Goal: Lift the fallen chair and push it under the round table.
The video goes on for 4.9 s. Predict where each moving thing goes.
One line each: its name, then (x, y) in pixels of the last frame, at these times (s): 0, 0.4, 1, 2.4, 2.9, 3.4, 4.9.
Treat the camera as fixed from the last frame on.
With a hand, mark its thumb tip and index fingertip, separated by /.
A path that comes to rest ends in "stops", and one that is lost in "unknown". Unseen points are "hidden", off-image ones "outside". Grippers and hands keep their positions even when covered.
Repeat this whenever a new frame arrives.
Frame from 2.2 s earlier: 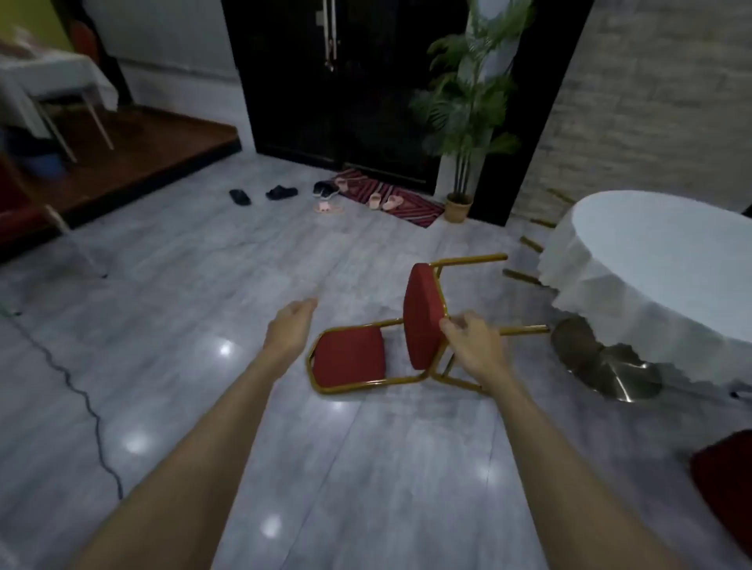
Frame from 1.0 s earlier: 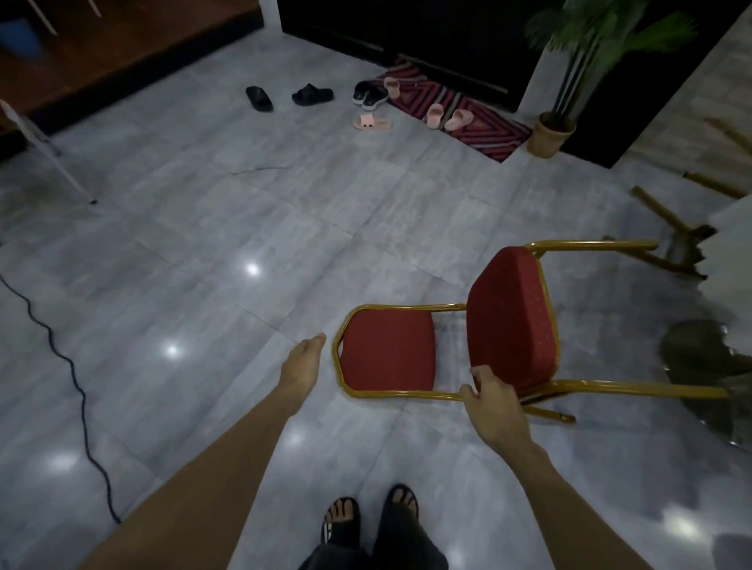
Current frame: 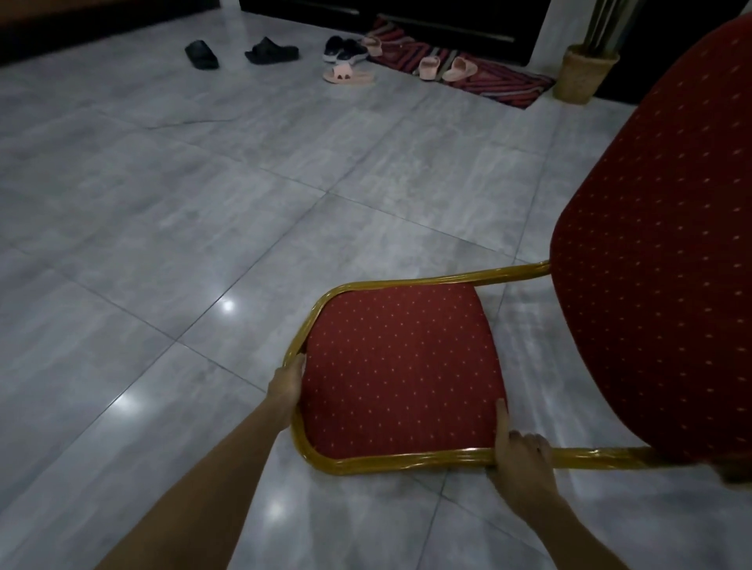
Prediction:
red padded chair with gold frame: (593, 335) (591, 335) (606, 331) outside outside outside outside
left hand: (295, 349)/(303, 368) (300, 362)/(318, 376) (292, 351)/(301, 373) unknown
right hand: (484, 460)/(507, 395) (487, 463)/(502, 396) (503, 465)/(515, 396) unknown

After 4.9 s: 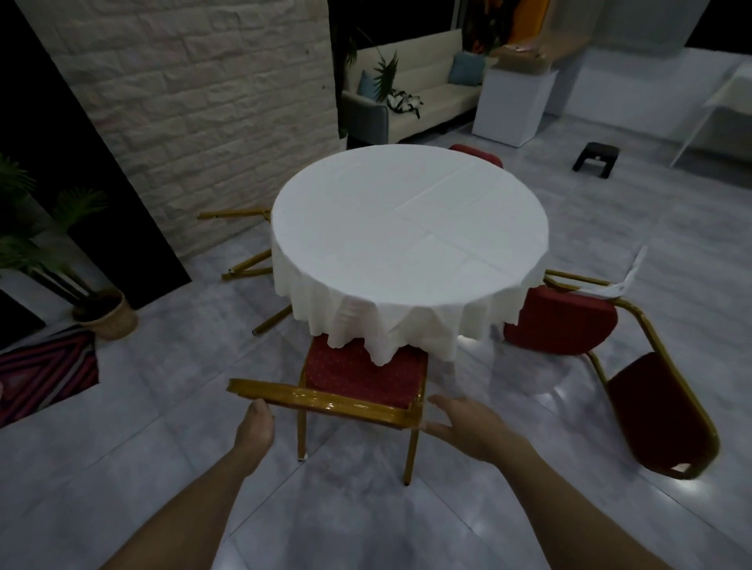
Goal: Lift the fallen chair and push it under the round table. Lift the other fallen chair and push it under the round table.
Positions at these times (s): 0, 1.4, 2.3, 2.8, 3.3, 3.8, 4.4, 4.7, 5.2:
red padded chair with white-wrapped legs: (599, 341) (599, 341) (599, 341) (605, 345) (602, 345) (613, 344) (678, 305) (695, 281) (681, 265)
left hand: (251, 398)/(263, 408) (703, 313)/(677, 309) (705, 400)/(677, 395) (660, 444)/(650, 446) (670, 471)/(670, 472) (684, 471)/(692, 472) outside outside unknown
right hand: (420, 423)/(426, 402) outside outside (677, 383)/(678, 376) (673, 376)/(674, 375) (680, 362)/(686, 369) outside outside outside

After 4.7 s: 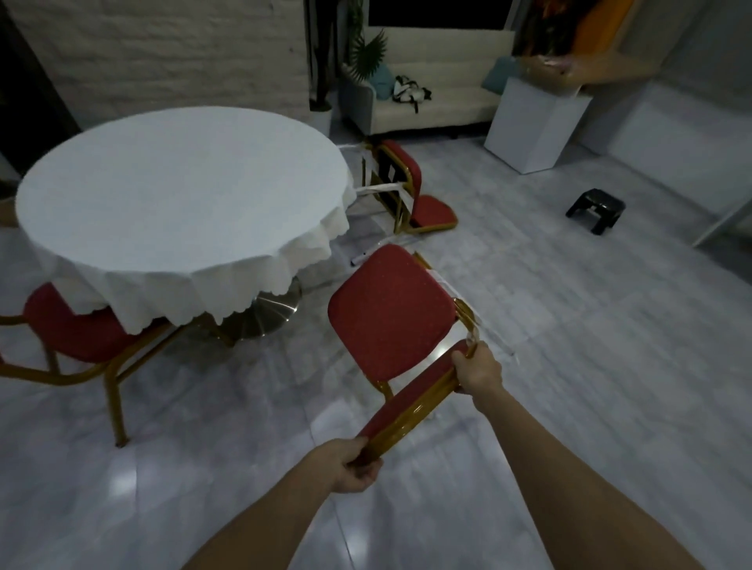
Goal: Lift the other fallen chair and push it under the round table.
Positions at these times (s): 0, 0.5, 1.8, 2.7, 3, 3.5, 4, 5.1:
red padded chair with white-wrapped legs: (405, 347) (436, 328) (444, 301) (358, 310) (354, 304) (345, 292) (340, 285) (260, 334)
right hand: (457, 351)/(473, 340) (536, 301)/(536, 311) (547, 295)/(550, 292) (450, 268)/(446, 260) (439, 260)/(438, 257) (419, 248)/(418, 244) (411, 237)/(407, 235) (476, 177)/(469, 172)

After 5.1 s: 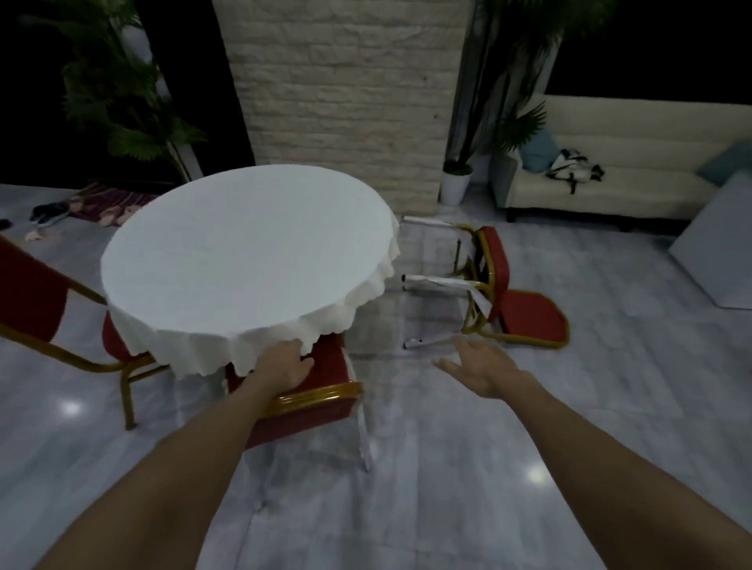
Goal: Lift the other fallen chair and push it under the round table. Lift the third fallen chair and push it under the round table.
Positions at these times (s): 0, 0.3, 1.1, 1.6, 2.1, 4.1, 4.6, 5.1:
red padded chair with white-wrapped legs: (493, 291) (493, 291) (493, 291) (493, 291) (493, 291) (499, 290) (496, 277) (490, 266)
left hand: (312, 356)/(298, 349) (427, 347)/(410, 354) (547, 241)/(534, 242) (546, 232)/(536, 234) (529, 239)/(523, 241) (505, 254)/(498, 236) (491, 231)/(483, 229) (469, 245)/(455, 240)
right hand: (434, 357)/(452, 338) (582, 328)/(593, 319) (664, 240)/(666, 242) (638, 220)/(638, 221) (604, 238)/(604, 241) unknown

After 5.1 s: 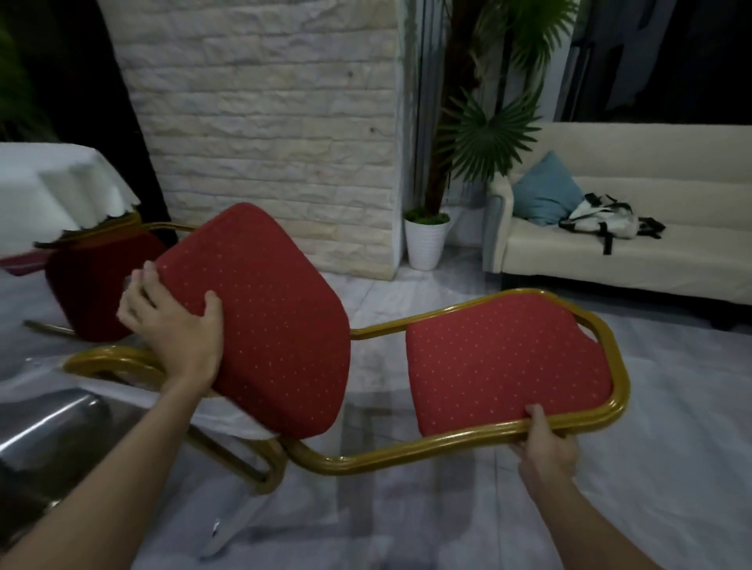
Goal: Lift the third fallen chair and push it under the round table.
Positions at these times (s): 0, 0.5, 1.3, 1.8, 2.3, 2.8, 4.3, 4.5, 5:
red padded chair with white-wrapped legs: (329, 364) (296, 337) (216, 254) (161, 224) (131, 205) (147, 223) (153, 227) (160, 216) (172, 206)
left hand: (208, 291)/(147, 266) (253, 380)/(236, 359) (298, 317)/(280, 306) (197, 223)/(194, 218) (164, 141)/(155, 142) (157, 157)/(158, 154) (164, 91)/(164, 104) (171, 83)/(154, 106) (191, 63)/(176, 89)
right hand: (528, 402)/(540, 412) (492, 302)/(501, 307) (420, 93)/(421, 102) (226, 37)/(244, 54) (167, 29)/(197, 58) (211, 45)/(248, 79) (270, 87)/(251, 96) (267, 85)/(247, 95) (267, 79)/(231, 84)

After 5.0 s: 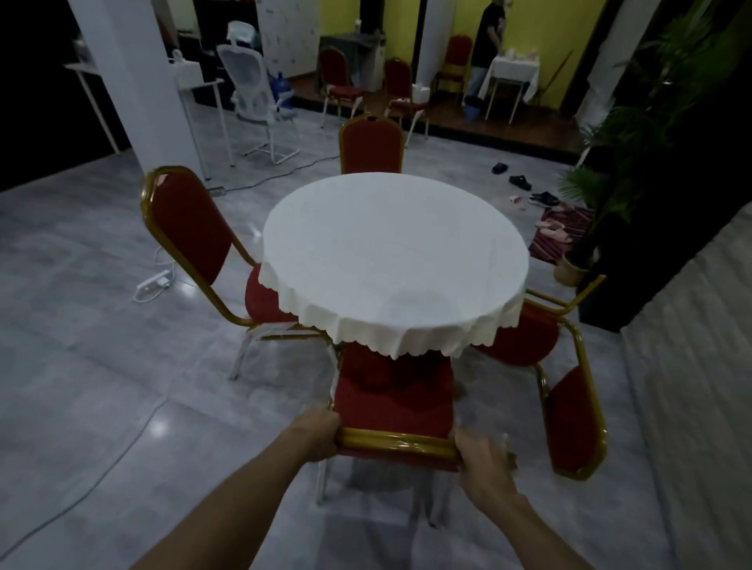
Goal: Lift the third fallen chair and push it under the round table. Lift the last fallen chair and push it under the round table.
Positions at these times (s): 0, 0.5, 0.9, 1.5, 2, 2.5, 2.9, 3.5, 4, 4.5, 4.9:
red padded chair with white-wrapped legs: (395, 411) (395, 402) (396, 398) (398, 398) (396, 398) (404, 371) stops
left hand: (336, 439)/(334, 432) (350, 435)/(346, 428) (350, 435)/(349, 429) (354, 434)/(359, 428) (355, 439)/(358, 426) (412, 393)/(416, 384) (516, 415)/(514, 398) (655, 435)/(643, 417) (634, 380)/(619, 377) (606, 365)/(593, 362) (562, 384)/(552, 380)
right hand: (472, 459)/(455, 428) (481, 444)/(464, 428) (486, 447)/(465, 426) (491, 440)/(472, 421) (495, 440)/(479, 417) (560, 468)/(566, 441) (749, 544)/outside outside outside (706, 392)/(713, 385) (622, 409)/(632, 403)

